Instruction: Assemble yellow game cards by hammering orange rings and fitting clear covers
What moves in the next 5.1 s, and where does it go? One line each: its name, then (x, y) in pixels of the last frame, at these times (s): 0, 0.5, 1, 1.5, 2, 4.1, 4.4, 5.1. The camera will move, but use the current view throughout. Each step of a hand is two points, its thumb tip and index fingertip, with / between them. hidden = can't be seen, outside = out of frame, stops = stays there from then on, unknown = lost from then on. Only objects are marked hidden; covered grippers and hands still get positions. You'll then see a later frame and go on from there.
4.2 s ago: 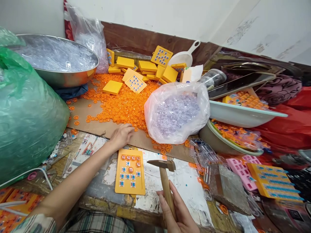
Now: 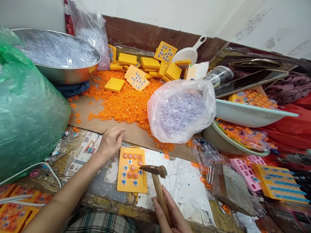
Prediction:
wooden-handled hammer: (158, 189) (162, 186) (161, 188) (140, 192) (140, 190) (166, 194) (195, 201) (175, 187)
left hand: (124, 136)/(127, 133) (131, 133)/(132, 133) (125, 141)/(130, 135) (122, 177)/(131, 161) (121, 176)/(128, 160) (133, 174)/(133, 165) (163, 173)/(164, 176) (159, 195)/(168, 196)
right hand: (156, 201)/(159, 186) (156, 197)/(161, 184) (156, 201)/(161, 185) (148, 209)/(146, 190) (146, 208)/(143, 190) (159, 206)/(163, 191) (181, 206)/(195, 196) (166, 192)/(177, 181)

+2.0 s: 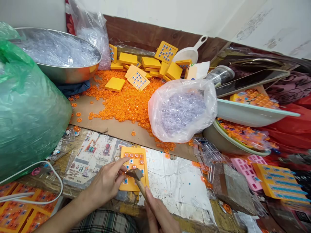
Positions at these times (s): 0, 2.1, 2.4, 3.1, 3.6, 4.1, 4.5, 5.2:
wooden-handled hammer: (142, 188) (168, 192) (196, 199) (177, 186) (149, 175) (144, 183) (143, 184) (154, 160)
left hand: (122, 174)/(129, 159) (134, 173)/(134, 163) (165, 172)/(165, 175) (161, 193)/(170, 194) (124, 168)/(130, 161) (123, 166)/(130, 156) (123, 165)/(130, 156) (123, 167)/(122, 152)
right hand: (148, 207)/(144, 188) (161, 204)/(165, 189) (182, 204)/(197, 195) (168, 191)/(178, 180) (145, 184)/(149, 170) (149, 200)/(148, 182) (151, 202)/(147, 183) (152, 169)/(146, 156)

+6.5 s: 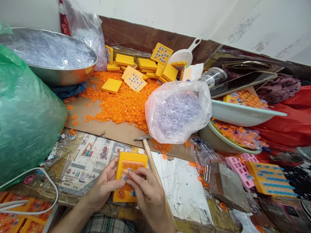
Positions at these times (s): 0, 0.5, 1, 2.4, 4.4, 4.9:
yellow game card with orange rings: (130, 177) (132, 179) (133, 180) (133, 190) hidden hidden
left hand: (126, 181)/(127, 158) (128, 170)/(129, 158) (129, 174)/(125, 158) (129, 178)/(133, 171) unknown
right hand: (135, 177)/(127, 172) (135, 175)/(142, 166) (136, 176)/(145, 156) (203, 183)/(199, 178) (52, 66)/(51, 59) (50, 59)/(50, 53)

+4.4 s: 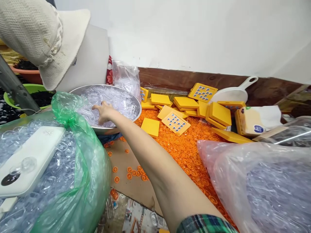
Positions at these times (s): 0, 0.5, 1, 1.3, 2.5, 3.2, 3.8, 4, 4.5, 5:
handful of clear plastic covers: hidden hidden (132, 105) outside hidden hidden hidden hidden hidden hidden
right hand: (96, 117)/(96, 110) (96, 114)/(97, 107) (137, 109)/(125, 95) outside/(206, 214) outside outside outside outside outside (245, 204)/(244, 195)

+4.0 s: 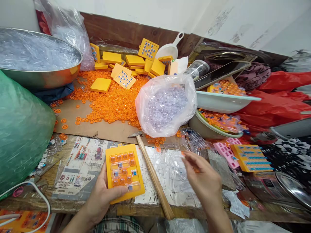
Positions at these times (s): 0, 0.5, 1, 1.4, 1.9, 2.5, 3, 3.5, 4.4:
yellow game card with orange rings: (124, 173) (126, 176) (120, 179) (123, 181) (119, 170) (119, 172) (116, 175) (61, 168) (71, 162)
clear plastic cover strip: (127, 186) (131, 191) (126, 192) (129, 195) (126, 184) (122, 187) (120, 190) (68, 182) hidden
left hand: (130, 185)/(119, 159) (129, 190)/(123, 162) (124, 191)/(119, 159) (127, 193)/(122, 161) (123, 175)/(113, 152) (122, 185)/(115, 161) (119, 185)/(111, 162) (66, 160)/(59, 150) (110, 93)/(100, 84)
right hand: (182, 159)/(180, 154) (191, 135)/(184, 130) (155, 112)/(156, 109) (166, 111)/(163, 110) (139, 169)/(136, 157) (131, 177)/(133, 154) (130, 177)/(129, 157) (81, 167)/(79, 159) (116, 132)/(110, 133)

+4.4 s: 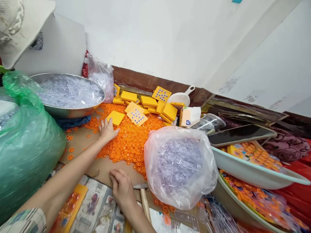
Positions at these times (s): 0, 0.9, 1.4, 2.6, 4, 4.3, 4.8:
wooden-handled hammer: (146, 208) (147, 226) outside outside outside outside outside
yellow game card with blue squares: (116, 118) (117, 186) outside outside outside outside outside
left hand: (118, 128)/(111, 118) (122, 152)/(114, 164) (126, 184)/(122, 187) (122, 203)/(127, 196) outside/(98, 232) (101, 231)/(106, 215) (112, 224)/(122, 206)
right hand: (115, 175)/(107, 175) (135, 220)/(133, 187) outside outside outside outside outside

